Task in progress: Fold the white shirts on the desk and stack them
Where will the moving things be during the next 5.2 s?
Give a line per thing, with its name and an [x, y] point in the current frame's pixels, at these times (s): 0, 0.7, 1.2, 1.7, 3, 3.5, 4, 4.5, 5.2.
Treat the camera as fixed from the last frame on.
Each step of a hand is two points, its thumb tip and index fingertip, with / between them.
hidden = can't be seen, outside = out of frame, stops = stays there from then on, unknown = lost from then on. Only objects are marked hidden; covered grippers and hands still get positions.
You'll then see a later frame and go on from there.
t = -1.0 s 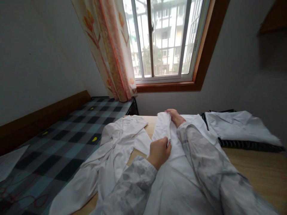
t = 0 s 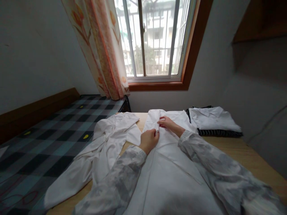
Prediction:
white shirt: [168, 145] [170, 150] [168, 145] [166, 148] [172, 151] [171, 142] [168, 150] [169, 152] [168, 153]
left hand: [159, 132]/[156, 137] [145, 134]/[143, 135] [147, 134]/[142, 133] [150, 151]/[148, 154] [163, 149]/[163, 149] [151, 140]/[147, 141] [151, 138]/[148, 137] [149, 142]/[147, 140] [162, 144]/[160, 133]
right hand: [157, 122]/[159, 118] [186, 145]/[183, 137] [183, 139]/[179, 131] [153, 131]/[158, 135] [164, 135]/[165, 130] [162, 169]/[158, 147] [155, 136]/[152, 125] [161, 133]/[161, 124] [170, 137]/[171, 127]

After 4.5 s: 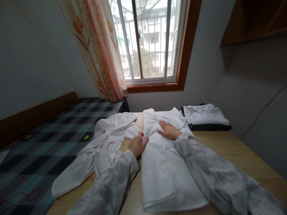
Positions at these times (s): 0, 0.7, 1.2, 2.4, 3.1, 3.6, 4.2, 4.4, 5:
white shirt: [165, 148] [165, 149] [166, 150] [162, 150] [165, 150] [163, 148] [160, 149] stops
left hand: [147, 138]/[144, 137] [159, 140]/[156, 130] [157, 142]/[153, 131] [152, 144]/[149, 132] [158, 133]/[155, 125] [159, 133]/[156, 125] [160, 131]/[159, 131] [159, 129]/[159, 131] [157, 126]/[157, 128]
right hand: [157, 131]/[158, 122] [166, 134]/[167, 125] [171, 130]/[171, 122] [168, 119]/[173, 113] [173, 122]/[177, 115] [168, 125]/[167, 122] [163, 128]/[163, 127] [163, 128]/[163, 130] [163, 127]/[163, 127]

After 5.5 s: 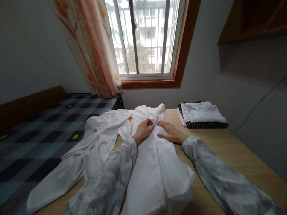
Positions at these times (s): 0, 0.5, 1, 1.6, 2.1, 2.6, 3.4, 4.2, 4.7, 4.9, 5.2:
white shirt: [155, 148] [154, 148] [156, 147] [155, 146] [154, 146] [154, 146] [153, 145] [154, 146] [157, 140] stops
left hand: [153, 126]/[153, 125] [152, 137]/[149, 127] [150, 133]/[148, 132] [138, 130]/[134, 133] [137, 125]/[133, 130] [139, 129]/[134, 131] [142, 153]/[141, 135] [138, 153]/[145, 146] [143, 140]/[150, 137] [148, 146]/[150, 142] [150, 151]/[154, 152]
right hand: [157, 136]/[155, 124] [158, 135]/[156, 125] [165, 130]/[162, 127] [151, 123]/[153, 123] [143, 121]/[144, 120] [140, 124]/[139, 119] unknown

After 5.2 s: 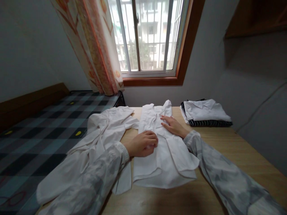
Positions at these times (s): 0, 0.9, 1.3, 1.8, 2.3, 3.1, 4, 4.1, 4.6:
left hand: [152, 148]/[157, 149] [158, 146]/[158, 148] [155, 162]/[148, 151] [139, 174]/[144, 162] [129, 167]/[132, 166] [136, 163]/[140, 157] [144, 171]/[140, 160] [139, 166]/[139, 160] [130, 167]/[132, 168]
right hand: [162, 123]/[159, 119] [162, 124]/[159, 119] [160, 126]/[154, 120] [159, 128]/[153, 121] [160, 125]/[155, 118] [154, 146]/[149, 145] [152, 150]/[155, 151] stops

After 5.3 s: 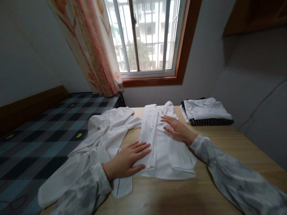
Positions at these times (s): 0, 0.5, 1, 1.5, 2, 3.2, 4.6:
left hand: [145, 169]/[154, 152] [173, 141]/[163, 146] [173, 141]/[164, 145] [170, 136]/[165, 140] [175, 143]/[169, 145] [179, 152]/[167, 154] [169, 140]/[160, 144]
right hand: [164, 129]/[160, 124] [173, 123]/[168, 119] [173, 124]/[172, 123] [186, 167]/[186, 157] [191, 160]/[192, 163] [175, 144]/[172, 130] [172, 113]/[164, 109]

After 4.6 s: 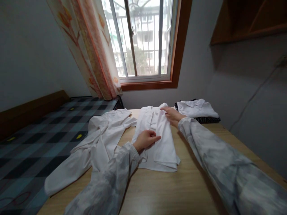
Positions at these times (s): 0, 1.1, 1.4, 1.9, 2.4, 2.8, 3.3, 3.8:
left hand: [162, 137]/[154, 141] [165, 145]/[156, 142] [165, 140]/[155, 142] [163, 141]/[156, 142] [162, 127]/[156, 129] [151, 132]/[149, 133] [155, 126]/[151, 128] [155, 113]/[154, 116]
right hand: [166, 114]/[159, 110] [155, 115]/[153, 111] [155, 117]/[153, 111] [160, 126]/[158, 119] [164, 127]/[161, 119] [161, 131]/[159, 121] [163, 134]/[158, 126] [163, 135]/[157, 127]

